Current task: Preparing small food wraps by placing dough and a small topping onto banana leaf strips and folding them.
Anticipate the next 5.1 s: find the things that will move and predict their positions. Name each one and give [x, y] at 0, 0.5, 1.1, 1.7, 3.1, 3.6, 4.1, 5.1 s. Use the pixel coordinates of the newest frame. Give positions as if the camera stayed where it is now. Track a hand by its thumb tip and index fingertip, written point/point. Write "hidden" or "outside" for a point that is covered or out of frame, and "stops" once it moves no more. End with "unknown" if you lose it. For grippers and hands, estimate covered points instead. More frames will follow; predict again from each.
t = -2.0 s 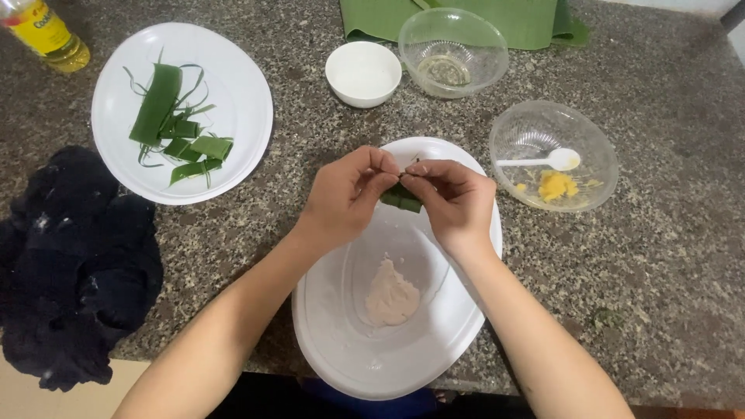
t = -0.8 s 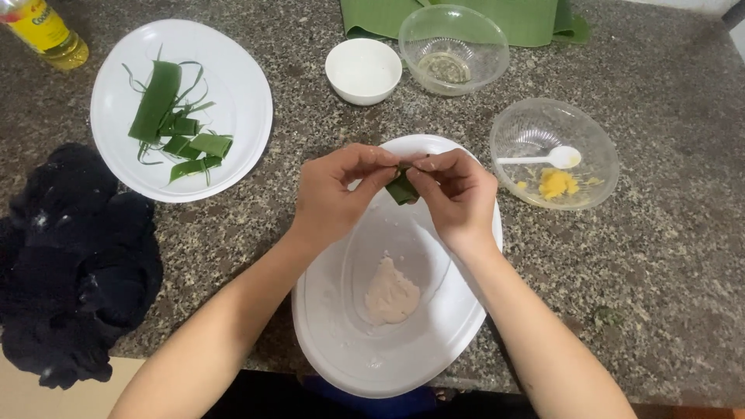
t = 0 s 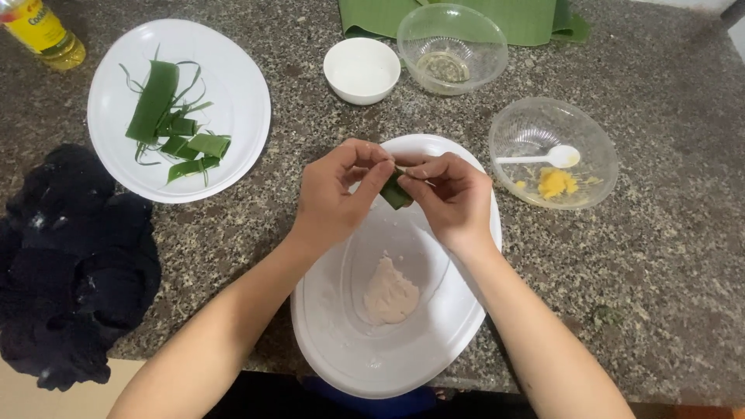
folded banana leaf wrap: [397, 191] [397, 195] [397, 192] [408, 191] [410, 173] [411, 173] [409, 170] [405, 165]
thin banana leaf tying strip: [399, 170] [398, 173] [401, 171] hidden [402, 161] [405, 159] [414, 166] [434, 159]
left hand: [387, 164]/[386, 165] [388, 164]/[383, 162] [387, 166]/[393, 166] [400, 183]/[405, 172] [382, 159]/[379, 164] [388, 166]/[381, 171] [398, 195]/[379, 170] [386, 172]/[375, 161]
right hand: [398, 180]/[407, 175] [403, 181]/[412, 180] [408, 174]/[418, 172] [412, 173]/[422, 172] [444, 156]/[457, 165] [445, 159]/[464, 163] [435, 171]/[462, 176] [428, 170]/[448, 163]

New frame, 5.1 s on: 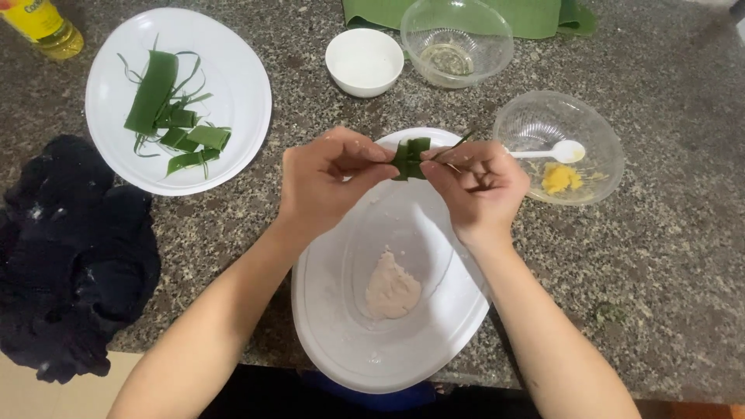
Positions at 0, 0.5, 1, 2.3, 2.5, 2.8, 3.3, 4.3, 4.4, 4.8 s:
folded banana leaf wrap: [410, 159] [398, 170] [393, 187] [409, 170] [413, 166] [412, 166] [401, 173] [392, 181] [393, 180] [398, 182]
thin banana leaf tying strip: [439, 154] [419, 148] [414, 153] [419, 144] [426, 142] [427, 142] [414, 146] stops
left hand: [390, 166]/[379, 154] [382, 150]/[385, 148] [395, 162]/[395, 166] [401, 165]/[391, 143] [407, 172]/[389, 141] [402, 169]/[407, 145] [399, 164]/[395, 161] [386, 154]/[380, 149] [387, 155]/[381, 148] [396, 164]/[398, 158]
right hand: [433, 165]/[453, 157] [409, 171]/[426, 162] [404, 178]/[414, 163] [424, 158]/[427, 155] [431, 156]/[435, 153] [431, 157]/[437, 155] [416, 168]/[422, 165] [410, 175]/[416, 160] stops

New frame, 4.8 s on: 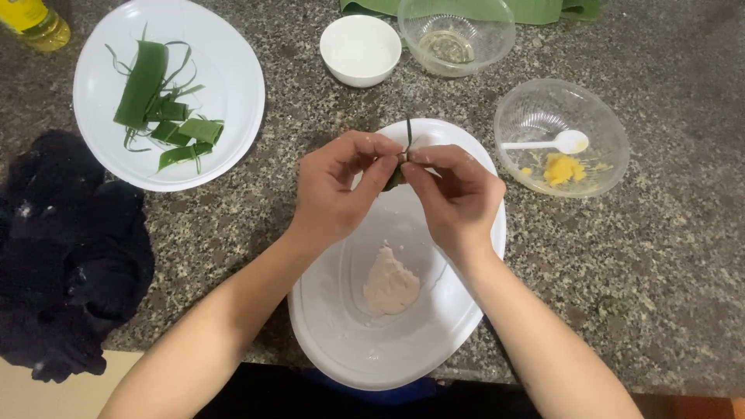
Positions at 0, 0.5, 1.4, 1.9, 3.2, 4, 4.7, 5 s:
folded banana leaf wrap: [395, 176] [395, 178] [391, 182] [389, 179] [385, 185] [387, 182] [385, 188] [383, 189]
thin banana leaf tying strip: [409, 141] [407, 139] [408, 142] [409, 151] [407, 156] [416, 146] stops

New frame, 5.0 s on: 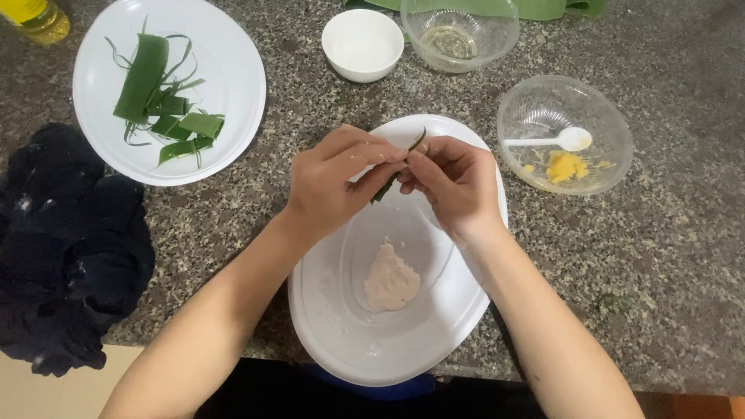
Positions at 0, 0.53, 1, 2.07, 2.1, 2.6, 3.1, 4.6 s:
folded banana leaf wrap: [385, 185] [390, 190] [393, 197] [389, 217] [389, 217] [389, 217] [389, 217] [409, 152]
thin banana leaf tying strip: [417, 142] [410, 147] [403, 158] [393, 148] [393, 150] [389, 153] [296, 86] [342, 232]
left hand: [400, 156]/[400, 155] [396, 153]/[394, 157] [389, 149]/[391, 154] [360, 131]/[365, 136] [360, 131]/[365, 135] [354, 117]/[362, 128] [271, 67]/[281, 75] [393, 162]/[388, 158]
right hand: [412, 156]/[407, 161] [412, 155]/[405, 145] [417, 154]/[411, 163] [441, 134]/[436, 144] [442, 132]/[435, 140] [397, 177]/[403, 149] [433, 142]/[437, 143] [421, 170]/[416, 140]

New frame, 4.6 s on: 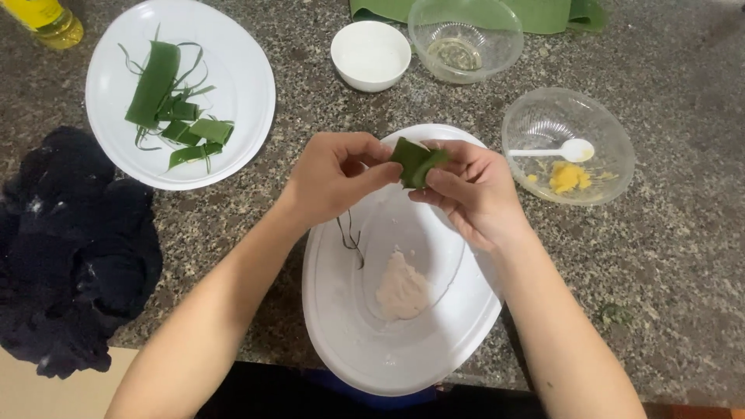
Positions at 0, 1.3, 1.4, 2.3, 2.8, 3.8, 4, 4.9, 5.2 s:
folded banana leaf wrap: [417, 162] [412, 172] [411, 173] [423, 158] [418, 164] [418, 167] [437, 149] [464, 133] [462, 135]
thin banana leaf tying strip: [350, 239] [357, 239] [355, 238] [354, 231] [354, 238] [386, 168] [417, 179] [439, 171] [443, 178]
left hand: [401, 171]/[396, 167] [401, 167]/[399, 160] [400, 168]/[398, 159] [369, 139]/[376, 151] [338, 213]/[336, 186] [386, 178]/[388, 167] [421, 192]/[425, 195] [423, 176]/[419, 221] [434, 191]/[421, 233]
right hand: [428, 179]/[423, 149] [414, 173]/[424, 160] [415, 175]/[424, 162] [420, 167]/[428, 158] [412, 178]/[421, 166] [408, 177]/[421, 164] [435, 158]/[453, 152] [458, 141]/[478, 144] [455, 139]/[477, 144]

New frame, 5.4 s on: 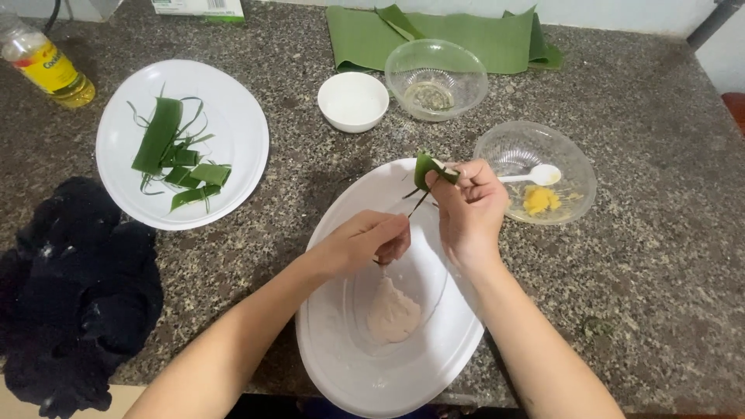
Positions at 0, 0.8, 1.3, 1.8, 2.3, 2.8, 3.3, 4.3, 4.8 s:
folded banana leaf wrap: [433, 171] [422, 177] [389, 216] [382, 219] [385, 216] [384, 208] [380, 203] [366, 191] [383, 203]
thin banana leaf tying strip: [417, 205] [415, 206] [396, 207] [385, 211] [386, 209] [381, 208] [382, 208] [384, 208] [379, 192]
left hand: [410, 212]/[399, 254] [400, 203]/[396, 236] [393, 205]/[389, 219] [379, 195]/[381, 209] [378, 202]/[378, 204] [385, 218]/[381, 199] [373, 208]/[367, 193] [360, 176]/[359, 170] [382, 188]/[379, 180]
right hand: [433, 172]/[451, 175] [421, 182]/[442, 185] [392, 220]/[398, 203] [387, 224]/[388, 206] [386, 221]/[390, 207] [387, 217]/[390, 201] [385, 223]/[388, 190] [389, 220]/[390, 217] [388, 218]/[387, 214]

